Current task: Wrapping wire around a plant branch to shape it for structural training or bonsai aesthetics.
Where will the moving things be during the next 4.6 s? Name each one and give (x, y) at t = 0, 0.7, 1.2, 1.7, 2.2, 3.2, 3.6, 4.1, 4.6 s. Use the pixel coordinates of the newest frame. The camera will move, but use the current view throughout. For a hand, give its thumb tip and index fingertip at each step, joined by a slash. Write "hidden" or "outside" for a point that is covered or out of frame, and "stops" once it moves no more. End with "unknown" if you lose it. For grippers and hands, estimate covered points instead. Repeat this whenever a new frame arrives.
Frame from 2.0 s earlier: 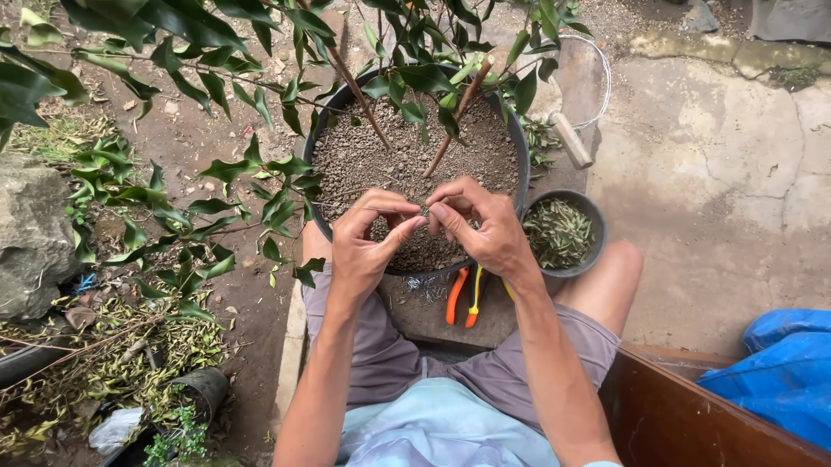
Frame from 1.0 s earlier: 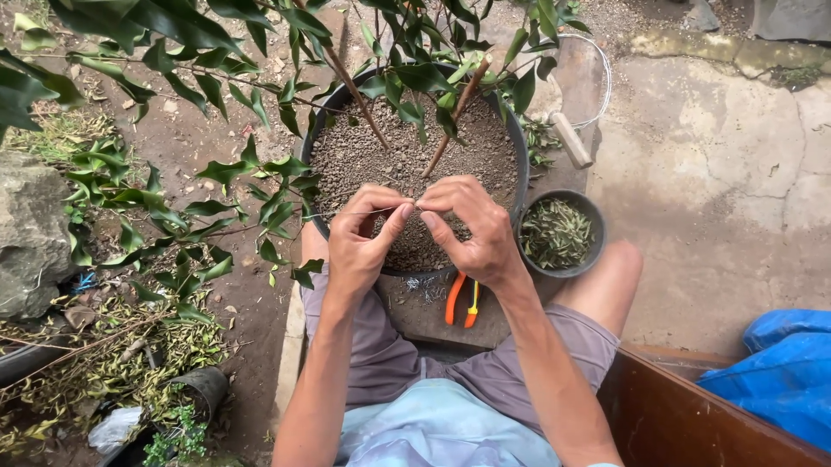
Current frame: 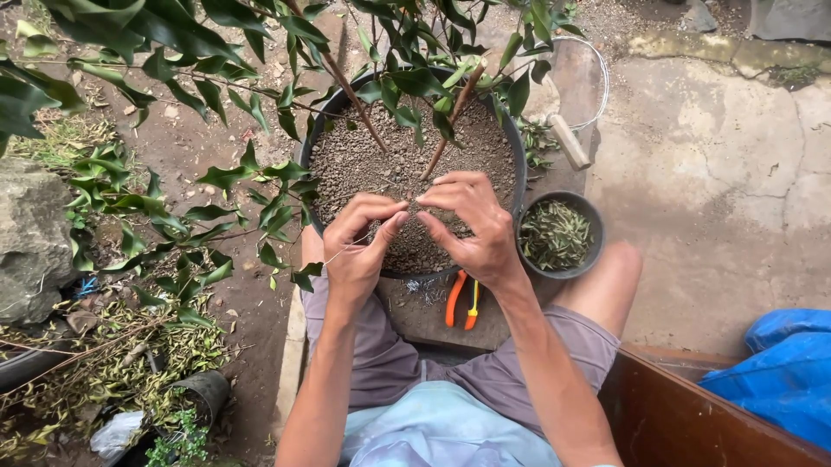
left hand: (406, 213)/(405, 206) (404, 216)/(399, 207) (394, 213)/(390, 209) (368, 211)/(370, 214) (397, 215)/(398, 216) (413, 218)/(404, 216) (384, 207)/(386, 204) (362, 205)/(363, 201) (353, 205)/(351, 200)
right hand: (419, 215)/(419, 204) (432, 207)/(427, 203) (432, 206)/(428, 203) (433, 204)/(421, 198) (420, 218)/(410, 216) (421, 215)/(411, 216) (420, 214)/(414, 203) (432, 204)/(423, 200) (423, 206)/(422, 189)

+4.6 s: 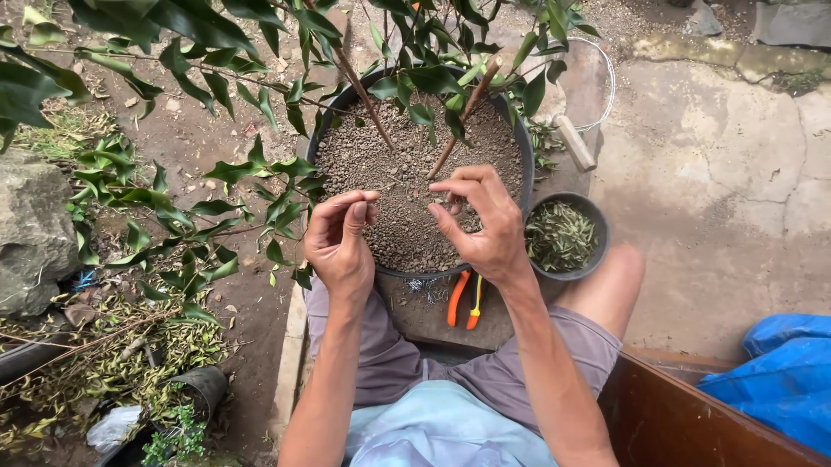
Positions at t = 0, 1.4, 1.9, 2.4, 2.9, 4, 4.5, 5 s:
thin silver wire piece: (405, 197) (423, 212) (423, 213) (427, 216) (425, 219) (425, 232) (425, 214) (429, 213)
left hand: (361, 203)/(359, 197) (415, 213)/(418, 206) (415, 215)/(420, 212) (416, 216)/(421, 215) (416, 220)/(420, 221) (421, 237)/(417, 236) (419, 217)/(415, 215) (420, 217)/(421, 212)
right hand: (432, 205)/(431, 187) (425, 220)/(426, 217) (426, 222)/(428, 219) (433, 216)/(431, 217) (431, 218)/(432, 218) (431, 232)/(429, 232) (431, 213)/(432, 213) (438, 215)/(434, 212)

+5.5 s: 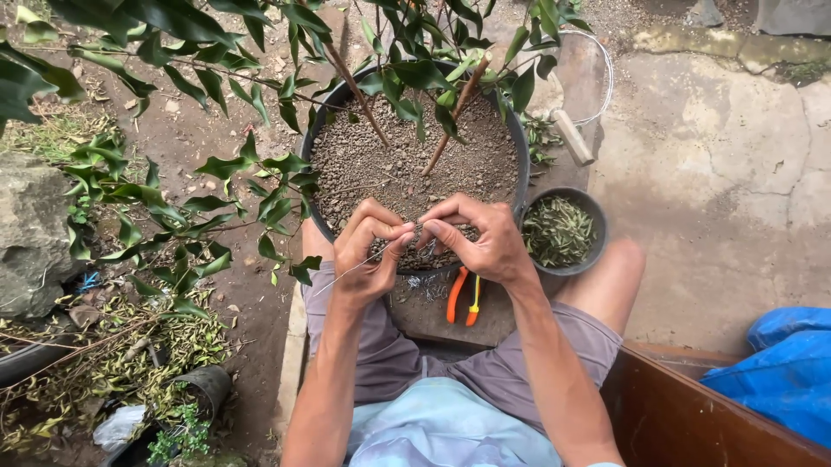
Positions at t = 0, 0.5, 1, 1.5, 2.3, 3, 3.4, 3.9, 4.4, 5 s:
thin silver wire piece: (415, 228) (425, 212) (424, 210) (422, 211) (426, 213) (424, 214) (423, 217) (421, 216) (422, 214) (429, 219)
left hand: (410, 231)/(408, 232) (420, 216)/(417, 214) (417, 212)/(412, 211) (414, 211)/(414, 209) (414, 212)/(420, 211) (413, 215)/(417, 209) (419, 218)/(414, 213) (414, 215)/(409, 212) (411, 213)/(412, 208) (423, 220)/(420, 215)
right hand: (426, 224)/(419, 222) (444, 207)/(429, 208) (439, 206)/(425, 208) (440, 204)/(425, 205) (441, 211)/(425, 213) (438, 213)/(426, 220) (437, 214)/(425, 223) (435, 213)/(422, 220) (439, 213)/(425, 216) (442, 211)/(430, 221)

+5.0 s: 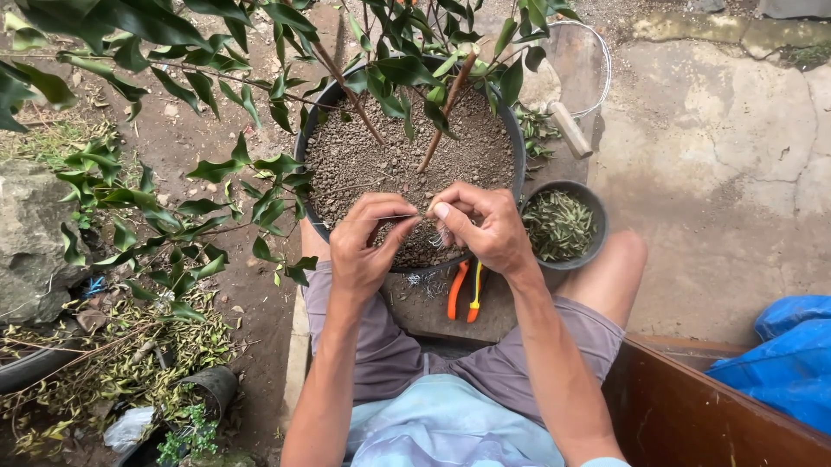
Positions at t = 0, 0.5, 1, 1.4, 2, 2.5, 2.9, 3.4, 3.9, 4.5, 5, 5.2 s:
thin silver wire piece: (423, 217) (413, 212) (413, 210) (423, 220) (410, 211) (404, 208) (406, 206) (414, 212) (411, 208) (410, 210) stops
left hand: (418, 217)/(414, 212) (410, 213)/(405, 211) (409, 212)/(407, 208) (415, 218)/(414, 214) (403, 213)/(404, 209) (400, 209)/(400, 204) (402, 210)/(403, 204) (409, 220)/(412, 217) (407, 212)/(404, 207) (399, 211)/(402, 208) (386, 197)/(401, 217) (384, 201)/(401, 219)
right hand: (436, 208)/(425, 218) (427, 209)/(416, 214) (427, 207)/(414, 211) (431, 216)/(423, 230) (422, 219)/(418, 215) (422, 212)/(410, 210) (424, 207)/(409, 208) (428, 205)/(412, 208) (418, 208)/(411, 211) (418, 211)/(420, 215) (416, 215)/(417, 217) (416, 218)/(418, 222)

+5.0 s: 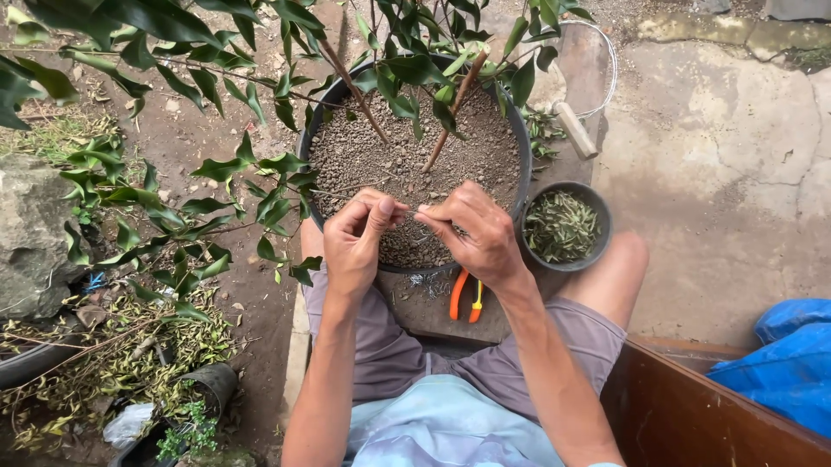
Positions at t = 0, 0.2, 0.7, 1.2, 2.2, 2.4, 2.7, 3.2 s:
thin silver wire piece: (413, 211) (411, 215) (407, 211) (399, 219) (416, 214) (413, 212) (410, 215) (408, 256)
left hand: (391, 198)/(405, 217) (389, 202)/(406, 220) (387, 198)/(396, 214) (384, 199)/(387, 213) (414, 214)/(407, 212) (410, 213)/(401, 211) (411, 215)/(406, 212) (418, 215)/(412, 203)
right hand: (421, 216)/(421, 218) (421, 219)/(423, 223) (414, 215)/(416, 217) (410, 231)/(419, 225) (418, 216)/(413, 187) (417, 216)/(412, 194) (410, 221)/(399, 205) (422, 215)/(404, 191)

